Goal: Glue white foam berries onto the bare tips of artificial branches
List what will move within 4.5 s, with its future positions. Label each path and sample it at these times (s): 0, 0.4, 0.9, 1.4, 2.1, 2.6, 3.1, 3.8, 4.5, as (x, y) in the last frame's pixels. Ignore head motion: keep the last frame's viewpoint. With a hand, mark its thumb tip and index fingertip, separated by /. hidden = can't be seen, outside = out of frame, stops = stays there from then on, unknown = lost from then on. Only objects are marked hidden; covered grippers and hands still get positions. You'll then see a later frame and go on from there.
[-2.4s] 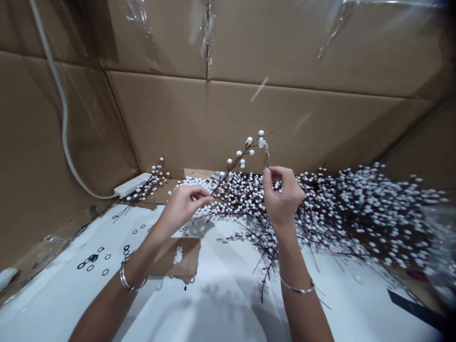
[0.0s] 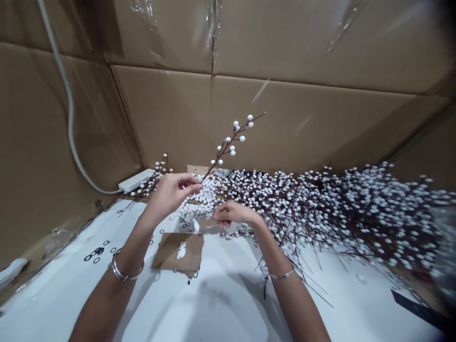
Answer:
brown branch with white berries: (227, 147) (227, 149) (231, 149) (241, 145) (227, 148) (217, 151) (217, 152) (218, 152) (222, 152)
cardboard glue applicator strip: (206, 226) (198, 240) stops
left hand: (203, 186)/(201, 189) (204, 185)/(203, 189) (220, 190)/(219, 193) unknown
right hand: (214, 218)/(217, 222) (206, 232)/(208, 237) (221, 183)/(218, 179) (231, 177)/(231, 177) (223, 181)/(226, 184) (218, 186)/(220, 189) stops

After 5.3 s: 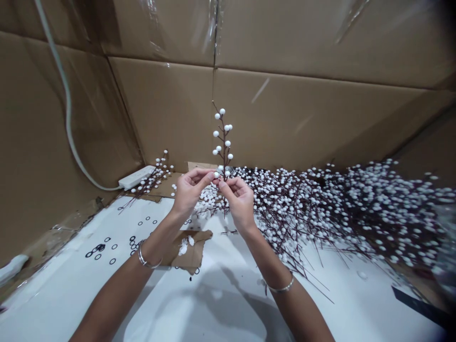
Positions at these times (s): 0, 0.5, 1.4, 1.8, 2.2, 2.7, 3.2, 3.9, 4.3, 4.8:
brown branch with white berries: (224, 148) (221, 147) (222, 148) (221, 147) (238, 143) (247, 155) (249, 159) (244, 158) (239, 166) (231, 175)
left hand: (215, 174)/(215, 172) (215, 174)/(215, 171) (219, 177)/(217, 174) (219, 177)/(217, 174) (225, 185)/(228, 190) (230, 197)/(231, 200) (234, 205)/(234, 209) (199, 206)/(200, 206) (201, 195)/(203, 195) (212, 174)/(210, 168)
right hand: (220, 182)/(224, 187) (219, 183)/(222, 187) (221, 182)/(223, 187) (221, 182)/(223, 185) (227, 178)/(225, 181) (242, 171)/(242, 164) (243, 170)/(241, 169) (240, 172)/(239, 171) (236, 173)/(236, 174) (229, 178)/(230, 183)

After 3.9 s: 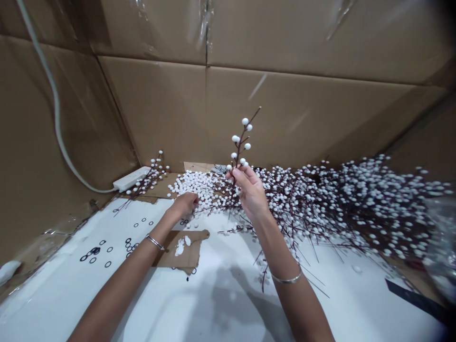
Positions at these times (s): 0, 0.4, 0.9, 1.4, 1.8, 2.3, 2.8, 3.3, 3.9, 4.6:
brown branch with white berries: (238, 157) (233, 165) (225, 174) (221, 175) stops
white foam berry: hidden hidden (204, 171) (207, 171) (209, 172) (209, 172) (209, 172) (209, 173) stops
left hand: (196, 206)/(197, 206) (198, 195)/(199, 195) (206, 174)/(204, 167) (207, 174)/(205, 168) (209, 175)/(206, 170) (211, 175)/(206, 170) (211, 175)/(206, 171) (211, 176)/(207, 171) (212, 176)/(208, 172) (215, 177)/(210, 173)
right hand: (234, 171)/(233, 170) (230, 172)/(230, 173) (223, 177)/(225, 182) (219, 180)/(223, 185) (219, 180)/(223, 186) (219, 181)/(221, 186) (218, 179)/(215, 178) stops

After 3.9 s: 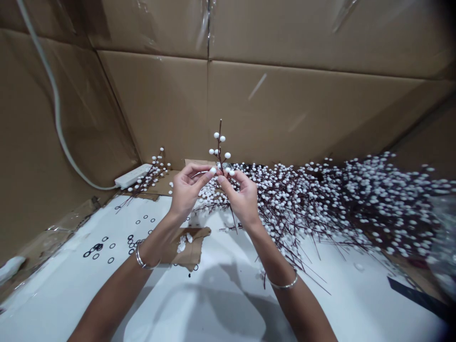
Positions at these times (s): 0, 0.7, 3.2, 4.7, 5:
brown branch with white berries: (223, 173) (222, 174) (240, 187) (222, 197) (224, 198)
left hand: (214, 173)/(210, 169) (217, 174)/(212, 171) (201, 194)/(201, 195) (213, 174)/(208, 170) (215, 174)/(207, 172)
right hand: (221, 178)/(219, 175) (220, 177)/(219, 175) (238, 169)/(240, 170) (217, 181)/(222, 185) (219, 181)/(222, 186)

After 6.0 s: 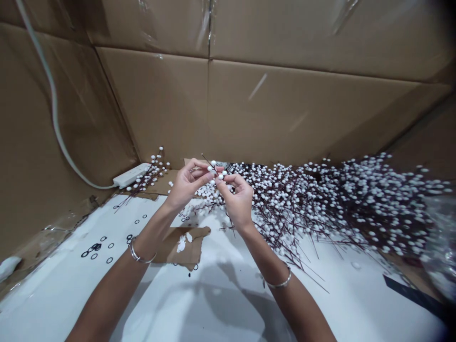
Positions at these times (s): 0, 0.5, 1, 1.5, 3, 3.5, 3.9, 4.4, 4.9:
brown branch with white berries: (224, 196) (223, 194) (222, 195) (229, 196) (235, 196) (239, 197) stops
left hand: (216, 175)/(209, 170) (222, 187)/(221, 184) (224, 194)/(221, 197) (215, 189)/(214, 194) (206, 237)/(211, 226) (210, 240)/(212, 234) (210, 239)/(210, 230) (192, 208)/(192, 207) (194, 206)/(194, 207)
right hand: (219, 179)/(222, 183) (218, 178)/(220, 180) (229, 174)/(224, 173) (236, 174)/(234, 179) (241, 170)/(238, 174) (245, 168)/(244, 172) (244, 169)/(243, 172) stops

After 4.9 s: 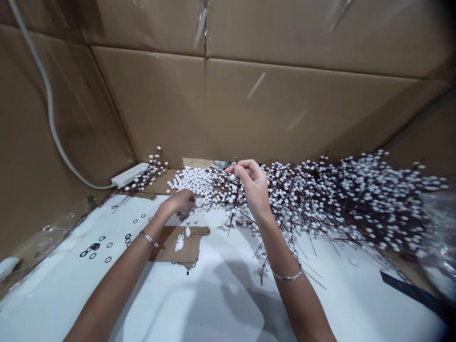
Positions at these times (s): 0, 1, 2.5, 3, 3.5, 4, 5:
brown branch with white berries: (236, 197) (233, 199) (219, 212) (218, 211) (215, 211) (215, 193) (145, 173)
white foam berry: hidden hidden (208, 172) (209, 172) (209, 172) (216, 150) (158, 145)
left hand: (193, 205)/(193, 206) (193, 199)/(193, 197) (209, 173)/(207, 168) (212, 174)/(208, 170) (211, 174)/(210, 164) (220, 192)/(223, 187) (206, 182)/(208, 178)
right hand: (237, 166)/(237, 169) (234, 167)/(234, 171) (213, 182)/(215, 188) (213, 180)/(214, 187) (213, 179)/(213, 185) (232, 166)/(230, 162) (262, 160)/(263, 157)

